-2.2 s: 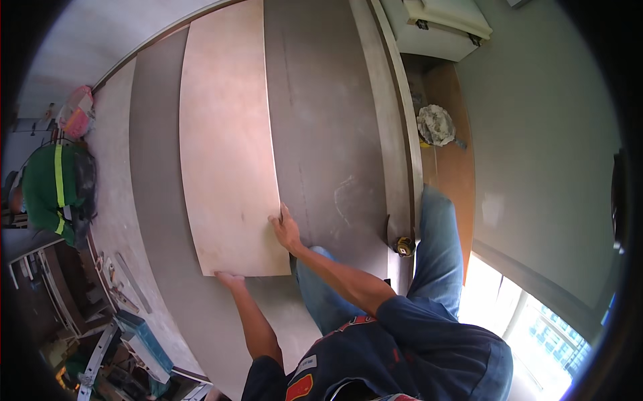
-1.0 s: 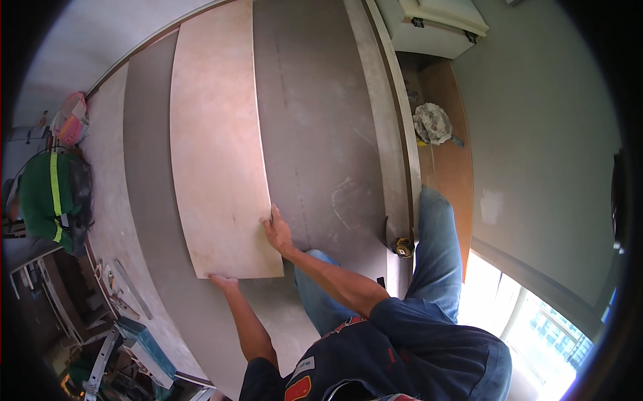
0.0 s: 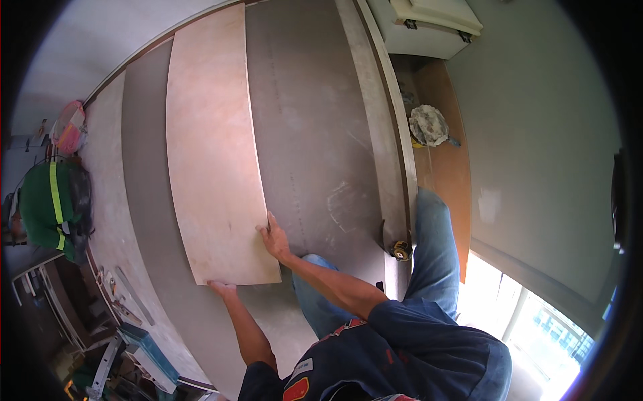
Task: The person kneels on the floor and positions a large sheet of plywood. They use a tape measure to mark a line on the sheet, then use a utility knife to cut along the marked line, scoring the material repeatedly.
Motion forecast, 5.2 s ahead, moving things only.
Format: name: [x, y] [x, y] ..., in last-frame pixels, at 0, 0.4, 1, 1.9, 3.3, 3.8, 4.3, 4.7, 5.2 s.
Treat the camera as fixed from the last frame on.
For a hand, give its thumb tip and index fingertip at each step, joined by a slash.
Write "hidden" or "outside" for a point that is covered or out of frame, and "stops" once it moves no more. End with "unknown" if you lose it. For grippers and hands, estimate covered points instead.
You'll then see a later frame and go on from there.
light plywood sheet: [212, 142] [214, 147] [213, 162] [214, 157] [211, 145] stops
right hand: [259, 226]/[270, 212] [261, 230]/[271, 217] [262, 229]/[270, 210] [266, 229]/[271, 213] [301, 227]/[307, 216] [381, 224]/[383, 206] [473, 245]/[479, 233] [454, 289]/[437, 279] [458, 274]/[448, 257]

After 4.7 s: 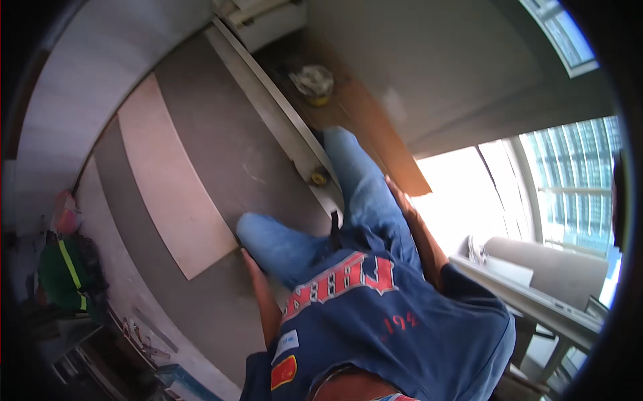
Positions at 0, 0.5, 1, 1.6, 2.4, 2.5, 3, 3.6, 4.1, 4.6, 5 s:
scoring knife with dark handle: hidden hidden hidden hidden hidden hidden [403, 260] [395, 266] [385, 286] [209, 255] [223, 121]
left hand: [246, 250]/[253, 245] [250, 233]/[244, 233] [253, 226]/[239, 227] [250, 227]/[238, 226] [364, 323]/[361, 329] [384, 310]/[383, 318] [387, 256]/[397, 259] [383, 253]/[388, 248] [386, 275]/[387, 276] [212, 256]/[212, 253] [188, 170]/[186, 171]
right hand: [386, 178]/[375, 183] [378, 162]/[370, 158] [377, 161]/[373, 161] [353, 164]/[368, 132] [339, 120]/[340, 98] [331, 116]/[330, 95] [326, 110]/[325, 89] [332, 112]/[332, 91] [307, 139]/[300, 120] [229, 260]/[210, 244] [228, 126]/[229, 117]

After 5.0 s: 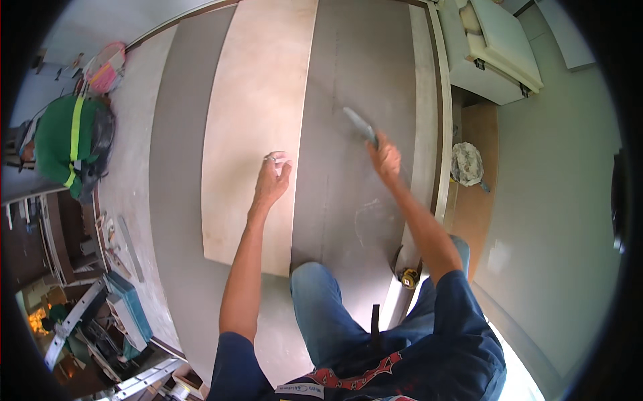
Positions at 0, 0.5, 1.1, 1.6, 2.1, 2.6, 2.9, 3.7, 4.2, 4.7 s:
scoring knife with dark handle: [366, 130] [382, 99] [383, 107] [382, 114] [382, 118] [381, 122] [378, 119] [377, 119] [375, 115] [369, 126]
left hand: [289, 161]/[283, 154] [280, 93]/[276, 84] [297, 44]/[294, 32] [294, 49]/[293, 37] [293, 53]/[292, 39] [291, 52]/[291, 40] [291, 51]/[290, 40] [290, 51]/[288, 41] [289, 52]/[286, 42] [292, 43]/[290, 34]
right hand: [367, 142]/[375, 132] [388, 114]/[388, 99] [389, 123]/[389, 105] [389, 128]/[390, 113] [389, 128]/[389, 114] [387, 133]/[387, 118] [385, 134]/[386, 116] [383, 134]/[383, 115] [382, 132]/[383, 113] [364, 146]/[372, 132]

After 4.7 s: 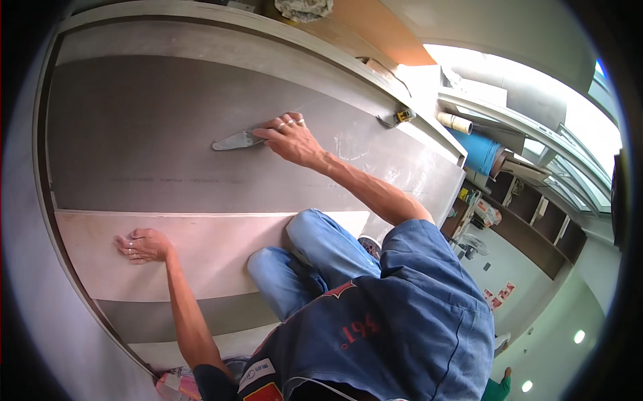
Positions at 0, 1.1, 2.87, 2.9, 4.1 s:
scoring knife with dark handle: [251, 137] [272, 142] stops
yellow and black tape measure: [404, 116] [330, 237] [214, 301] [214, 301] [209, 311]
left hand: [131, 233]/[117, 235] [356, 257]/[341, 237] [214, 293]/[214, 296] [214, 293]/[214, 296] [207, 298]/[209, 300]
right hand: [272, 143]/[258, 133] [355, 261]/[350, 249] [208, 192]/[211, 176] [208, 192]/[212, 175] [230, 182]/[233, 167]

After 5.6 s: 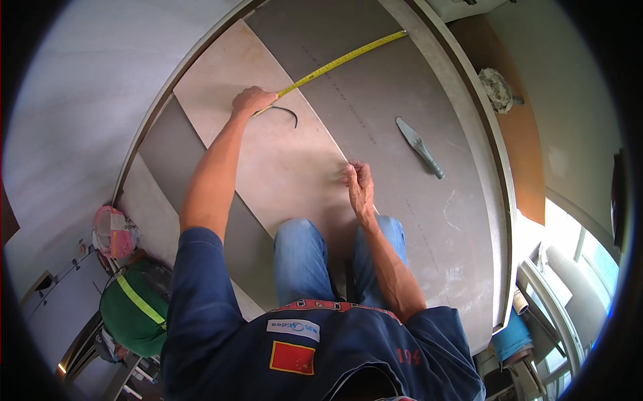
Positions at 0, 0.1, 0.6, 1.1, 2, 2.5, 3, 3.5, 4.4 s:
scoring knife with dark handle: [419, 146] [419, 146] [419, 146] [419, 146] [417, 132] [301, 52] [260, 34] [258, 33] [318, 107]
yellow and black tape measure: [263, 102] [262, 103] [262, 103] [256, 114] [220, 224] stops
left hand: [274, 97]/[261, 99] [273, 98]/[261, 99] [274, 97]/[262, 99] [269, 105]/[263, 113] [222, 185]/[210, 181] [249, 39]/[242, 30] [252, 46]/[244, 34] stops
right hand: [350, 166]/[349, 164] [350, 166]/[349, 164] [349, 166]/[350, 164] [365, 162]/[366, 160] [418, 149]/[423, 145] [303, 62]/[311, 60] [267, 42]/[275, 41] [265, 43]/[274, 42] [321, 125]/[326, 111]

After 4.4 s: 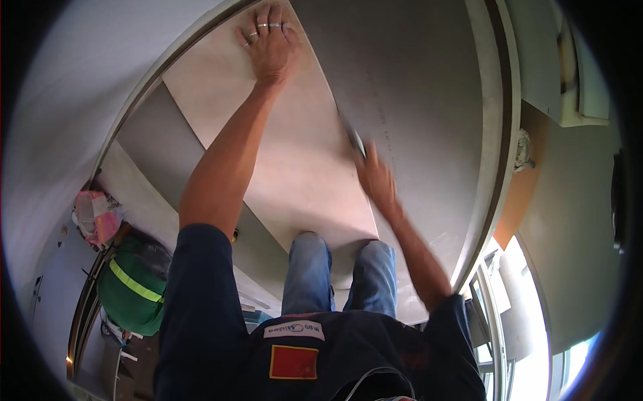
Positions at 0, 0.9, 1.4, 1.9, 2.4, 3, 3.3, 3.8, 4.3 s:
scoring knife with dark handle: [359, 143] [311, 24] [308, 24] [378, 208] [310, 23] [307, 22] [355, 143] [330, 55] [309, 25]
right hand: [355, 159]/[362, 139] [313, 42]/[325, 37] [300, 46]/[314, 33] [378, 222]/[385, 214] [313, 41]/[326, 36] [296, 40]/[318, 38] [354, 158]/[366, 145] [329, 68]/[343, 69] [305, 43]/[323, 40]

